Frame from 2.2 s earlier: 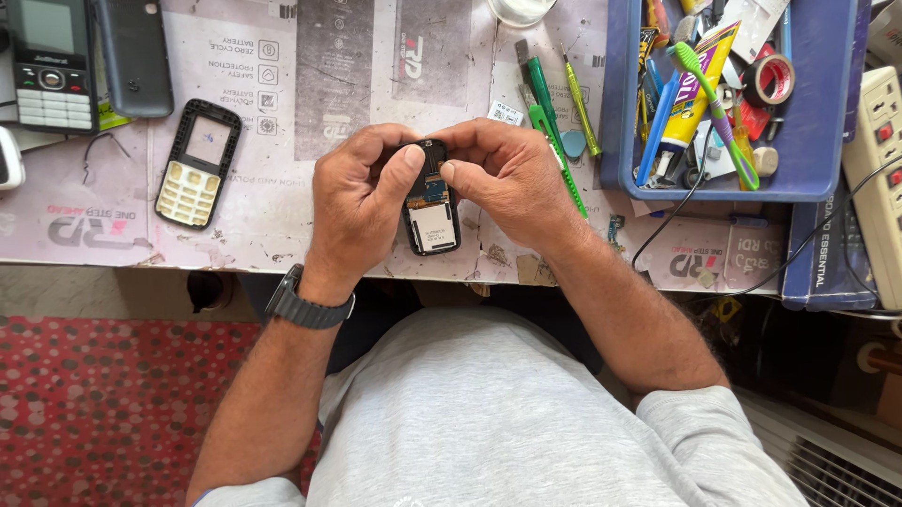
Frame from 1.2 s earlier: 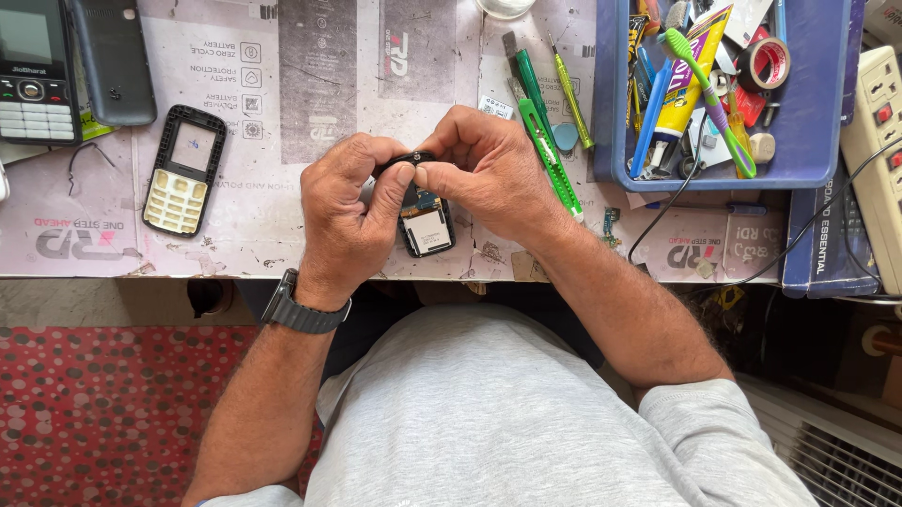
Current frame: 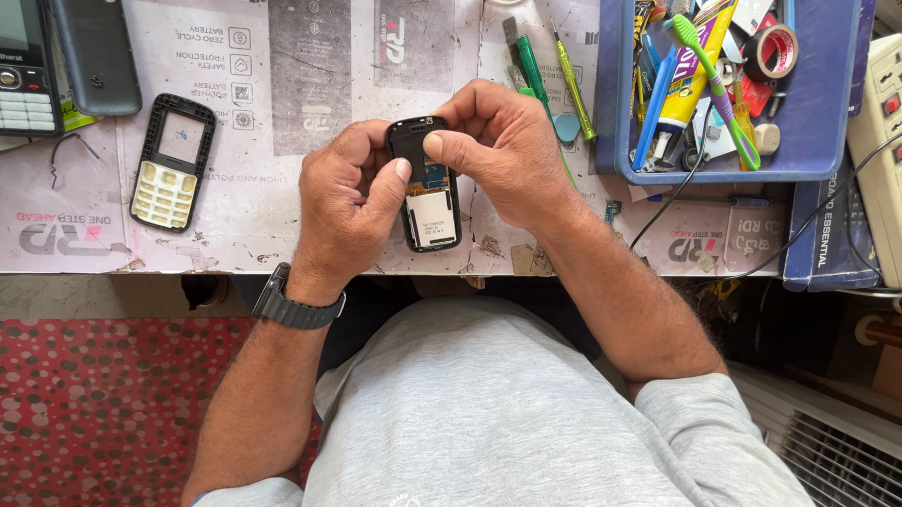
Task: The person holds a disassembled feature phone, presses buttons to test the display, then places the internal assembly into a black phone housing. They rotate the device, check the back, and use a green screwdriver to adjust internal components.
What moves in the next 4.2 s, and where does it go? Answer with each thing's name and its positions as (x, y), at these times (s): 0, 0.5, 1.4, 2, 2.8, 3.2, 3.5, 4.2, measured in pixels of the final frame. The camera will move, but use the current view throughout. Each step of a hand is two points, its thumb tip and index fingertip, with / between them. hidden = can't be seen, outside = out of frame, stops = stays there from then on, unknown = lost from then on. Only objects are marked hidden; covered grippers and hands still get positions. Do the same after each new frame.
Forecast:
opened black feature phone assembly: (426, 184) (421, 180) (415, 184) (418, 181) (421, 167) (418, 163) (422, 161) (420, 172)
left hand: (402, 163)/(410, 142) (410, 162)/(406, 140) (406, 168)/(401, 143) (390, 160)/(404, 128) (392, 151)/(403, 105) (399, 151)/(402, 122) (402, 151)/(408, 126) (405, 159)/(411, 134)
right hand: (430, 145)/(435, 129) (433, 164)/(428, 129) (422, 170)/(422, 138) (428, 166)/(427, 131) (424, 151)/(417, 105) (415, 153)/(416, 109) (418, 152)/(417, 92) (415, 160)/(411, 101)

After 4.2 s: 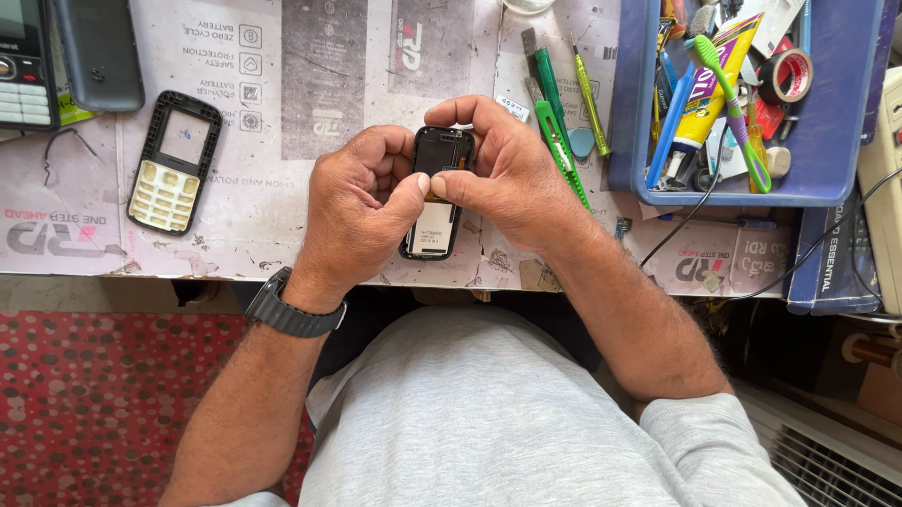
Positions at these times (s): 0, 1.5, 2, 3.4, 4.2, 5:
opened black feature phone assembly: (435, 193) (440, 195) (439, 192) (436, 183) (417, 192) (430, 194)
left hand: (421, 178)/(428, 153) (426, 179)/(433, 150) (411, 176)/(427, 140) (416, 171)/(426, 139) (398, 153)/(413, 148) (409, 155)/(418, 150)
right hand: (433, 181)/(430, 119) (439, 185)/(434, 128) (454, 157)/(437, 120) (457, 158)/(431, 118) (471, 157)/(425, 132) (461, 144)/(432, 137)

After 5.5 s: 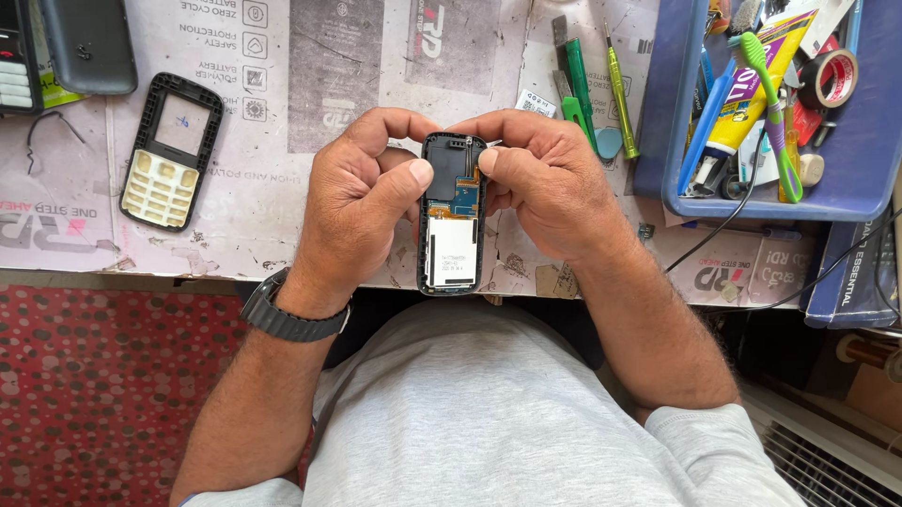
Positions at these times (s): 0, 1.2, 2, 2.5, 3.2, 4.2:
opened black feature phone assembly: (452, 214) (463, 180) (464, 189) (459, 201) (439, 202) (439, 222)
left hand: (420, 168)/(435, 136) (432, 171)/(433, 134) (436, 179)/(432, 135) (442, 185)/(451, 145) (418, 184)/(422, 141) (401, 192)/(435, 155)
right hand: (487, 156)/(453, 137) (478, 179)/(470, 126) (483, 185)/(476, 138) (473, 200)/(465, 154) (485, 278)/(500, 250) (459, 285)/(446, 269)

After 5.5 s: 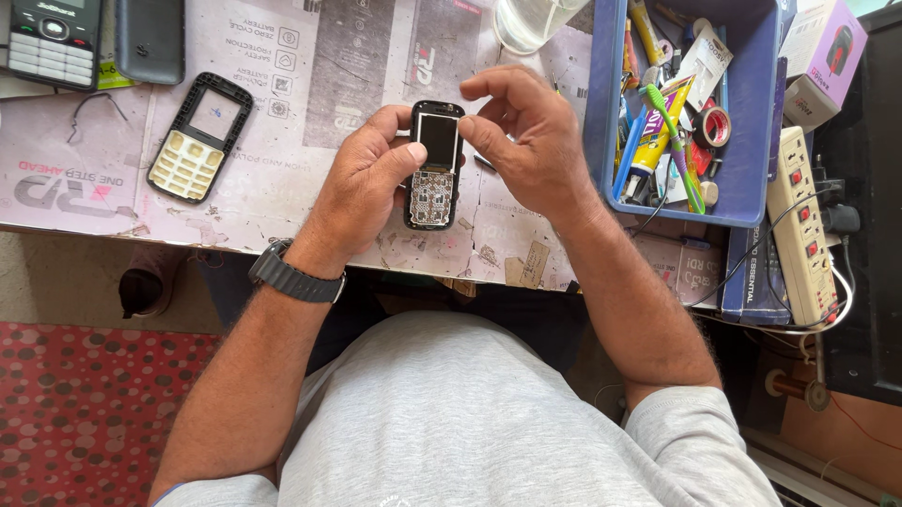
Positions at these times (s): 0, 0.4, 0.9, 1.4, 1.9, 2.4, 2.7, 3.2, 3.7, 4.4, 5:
left hand: (416, 146)/(437, 123) (405, 137)/(437, 121) (416, 143)/(437, 122) (422, 149)/(434, 130) (403, 153)/(437, 117) (398, 152)/(428, 112) (410, 166)/(432, 116) (408, 170)/(431, 115) (424, 179)/(433, 112) (399, 146)/(426, 104) (416, 152)/(448, 114)
right hand: (461, 126)/(466, 92) (454, 128)/(448, 95) (452, 128)/(445, 101) (449, 132)/(444, 103) (468, 141)/(475, 98) (471, 162)/(473, 121) (458, 156)/(460, 124) (456, 145)/(459, 102) (445, 163)/(450, 108) (455, 196)/(467, 190) (463, 134)/(468, 85)

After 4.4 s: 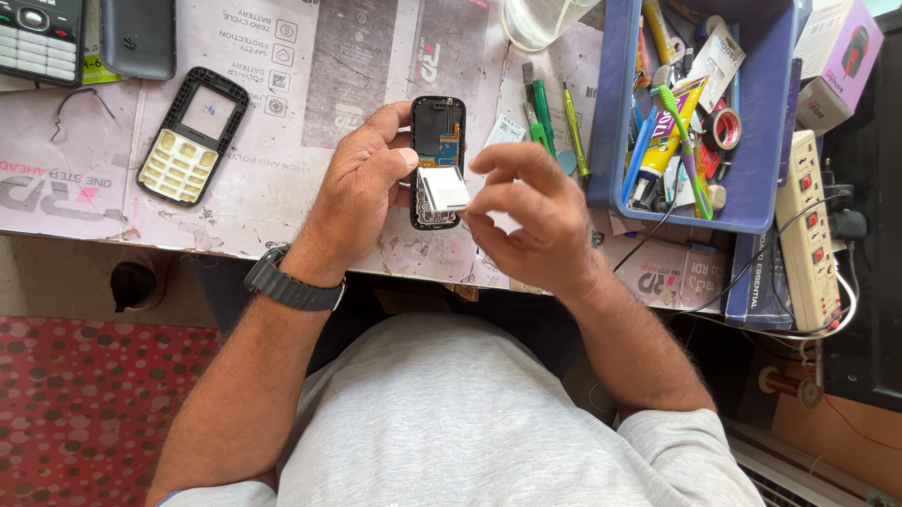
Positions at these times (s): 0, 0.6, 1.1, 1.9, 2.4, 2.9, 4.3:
opened black feature phone assembly: (438, 163) (447, 170) (454, 177) (431, 299) (427, 324) (423, 331) (458, 354)
left hand: (406, 155)/(434, 110) (424, 161)/(457, 121) (363, 143)/(431, 132) (436, 321)/(426, 260) (428, 347)/(420, 286) (425, 354)/(414, 294) (424, 339)/(449, 351)
right hand: (464, 209)/(477, 205) (473, 143)/(478, 91) (499, 189)/(492, 158) (466, 315)/(453, 299) (456, 344)/(447, 328) (454, 355)/(444, 336) (454, 305)/(443, 291)

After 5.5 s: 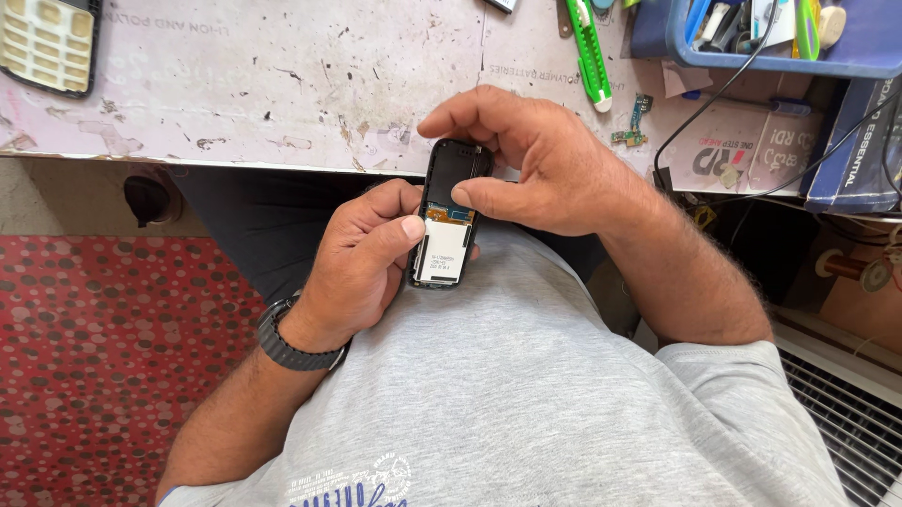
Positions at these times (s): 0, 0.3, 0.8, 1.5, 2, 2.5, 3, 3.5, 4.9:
opened black feature phone assembly: (450, 214) (457, 237) (458, 265) (461, 271) (454, 239) (386, 51) (376, 49) (371, 68) (375, 77)
left hand: (413, 220)/(442, 220) (425, 234)/(437, 230) (435, 257)/(434, 251) (436, 259)/(440, 237) (434, 223)/(438, 202) (356, 29)/outside (347, 32)/outside (343, 59)/(329, 5) (344, 58)/(344, 10)
right hand: (460, 194)/(427, 128) (460, 216)/(427, 162) (462, 255)/(424, 211) (473, 250)/(425, 207) (465, 218)/(433, 158) (456, 71)/(446, 34) (462, 70)/(455, 46) (453, 100)/(449, 73) outside

